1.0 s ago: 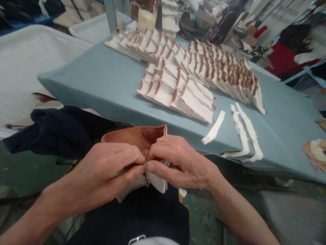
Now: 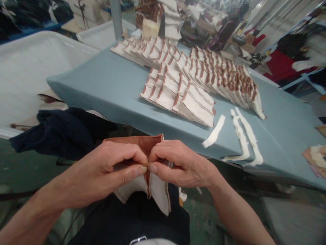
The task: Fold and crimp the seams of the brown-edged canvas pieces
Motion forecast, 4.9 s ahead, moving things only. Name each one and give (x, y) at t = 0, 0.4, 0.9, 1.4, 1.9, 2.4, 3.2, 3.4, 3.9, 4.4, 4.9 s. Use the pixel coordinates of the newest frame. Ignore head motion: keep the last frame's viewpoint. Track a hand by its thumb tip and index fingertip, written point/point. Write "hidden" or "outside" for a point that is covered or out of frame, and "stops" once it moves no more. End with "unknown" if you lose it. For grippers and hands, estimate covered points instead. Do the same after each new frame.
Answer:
brown-edged white canvas piece: (146, 181) (144, 183) (135, 175) (135, 182) (142, 176) (160, 173) (148, 175) (146, 174) (150, 178) (160, 185) (167, 195)
left hand: (145, 166)/(142, 176) (146, 162)/(133, 172) (126, 138)/(121, 150) (132, 143)/(128, 147) (139, 147)/(132, 148) (152, 148)/(153, 150) (146, 149)/(148, 154) (148, 146)/(138, 153) (147, 150)/(142, 156) (143, 165)/(150, 162) (144, 165)/(159, 153)
right hand: (148, 167)/(159, 174) (149, 166)/(163, 168) (157, 154)/(163, 150) (164, 148)/(171, 146) (167, 144)/(172, 142) (154, 152)/(160, 140) (148, 153)/(148, 138) (148, 155)/(149, 131) (147, 158)/(163, 156) (149, 175)/(157, 163) (156, 151)/(165, 161)

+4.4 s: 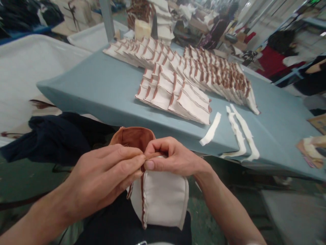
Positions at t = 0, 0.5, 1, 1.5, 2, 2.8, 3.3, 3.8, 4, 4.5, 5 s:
brown-edged white canvas piece: (155, 187) (163, 197) (154, 192) (153, 194) (156, 195) (157, 197) (162, 205) (165, 198) (165, 196) (168, 191) (157, 187)
left hand: (139, 168)/(146, 165) (139, 168)/(154, 155) (149, 166)/(139, 176) (145, 169)/(141, 180) (140, 169)/(142, 178) (151, 174)/(136, 187) (153, 169)/(130, 185) (159, 158)/(141, 172) (150, 149)/(146, 172) (159, 139)/(151, 166) (143, 149)/(123, 166)
right hand: (142, 179)/(153, 165) (149, 153)/(161, 163) (150, 168)/(157, 174) (148, 177)/(153, 179) (153, 170)/(149, 175) (156, 171)/(152, 176) (145, 186)/(162, 176) (156, 168)/(165, 164) (157, 167)/(167, 163) (156, 159)/(173, 162) (176, 138)/(176, 150)

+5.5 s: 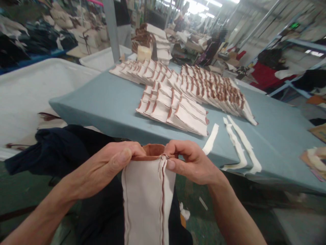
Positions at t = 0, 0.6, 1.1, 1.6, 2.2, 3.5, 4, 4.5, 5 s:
brown-edged white canvas piece: (148, 194) (147, 191) (140, 189) (137, 201) (139, 205) (136, 202) (133, 194) (127, 169) (135, 186)
left hand: (135, 152)/(143, 171) (142, 165)/(139, 171) (140, 166)/(139, 176) (134, 171)/(142, 175) (135, 169)/(136, 181) (134, 176)/(132, 185) (135, 167)/(126, 182) (134, 161)/(139, 167) (139, 159)/(144, 172)
right hand: (160, 166)/(169, 166) (138, 166)/(154, 165) (134, 178)/(152, 167) (133, 188)/(147, 174) (130, 173)/(150, 172) (142, 179)/(147, 180) (140, 167)/(139, 162) (137, 163)/(142, 168) (152, 179)/(149, 178)

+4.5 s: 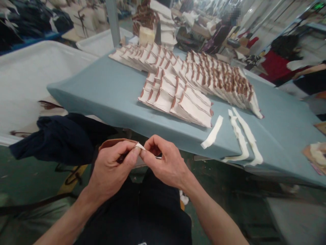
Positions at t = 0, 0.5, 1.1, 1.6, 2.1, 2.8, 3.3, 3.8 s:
brown-edged white canvas piece: (130, 155) (138, 172) (151, 163) hidden hidden (184, 161) (191, 158) (194, 158)
white strip: (214, 133) (214, 133) (214, 133) (214, 133) (214, 133) (214, 128) stops
left hand: (137, 148)/(142, 154) (142, 147)/(146, 160) (156, 156)/(152, 166) unknown
right hand: (140, 150)/(145, 155) (155, 166)/(153, 166) (160, 164)/(157, 160) (182, 158)/(176, 151) (207, 147)/(209, 138) (215, 132)/(209, 140) (215, 133)/(214, 141) (215, 132)/(214, 137)

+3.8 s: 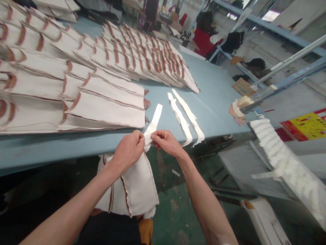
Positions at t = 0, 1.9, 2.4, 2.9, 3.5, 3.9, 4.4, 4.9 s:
brown-edged white canvas piece: (128, 187) (131, 184) (129, 180) (132, 178) (126, 182) (94, 218) hidden hidden
white strip: (153, 125) hidden hidden (162, 110) (147, 110) (60, 109) outside outside
left hand: (142, 138)/(144, 142) (148, 142)/(148, 136) (147, 143)/(148, 135) (145, 141)/(148, 133) (144, 138)/(147, 135) (113, 151)/(130, 151) unknown

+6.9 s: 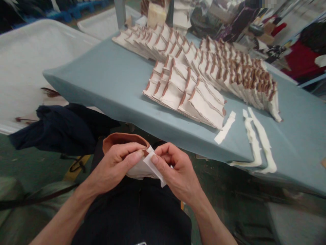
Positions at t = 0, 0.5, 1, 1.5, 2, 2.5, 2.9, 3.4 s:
brown-edged white canvas piece: (133, 162) (139, 165) (139, 166) (142, 169) (139, 172) (143, 179) (144, 185) (146, 182)
white strip: (154, 167) (154, 162) (153, 164) (152, 169) (151, 177) (159, 185) (152, 197) (147, 204)
left hand: (146, 151)/(150, 162) (146, 144)/(149, 159) (145, 145)/(149, 160) (143, 158)/(148, 162) (145, 158)/(148, 167) (147, 166)/(154, 172) (145, 169)/(145, 169) (137, 170)/(153, 175)
right hand: (148, 156)/(151, 160) (149, 150)/(154, 155) (146, 151)/(154, 153) (140, 154)/(152, 154) (142, 157)/(153, 161) (157, 154)/(158, 141) (144, 169)/(158, 168) (143, 176)/(158, 171)

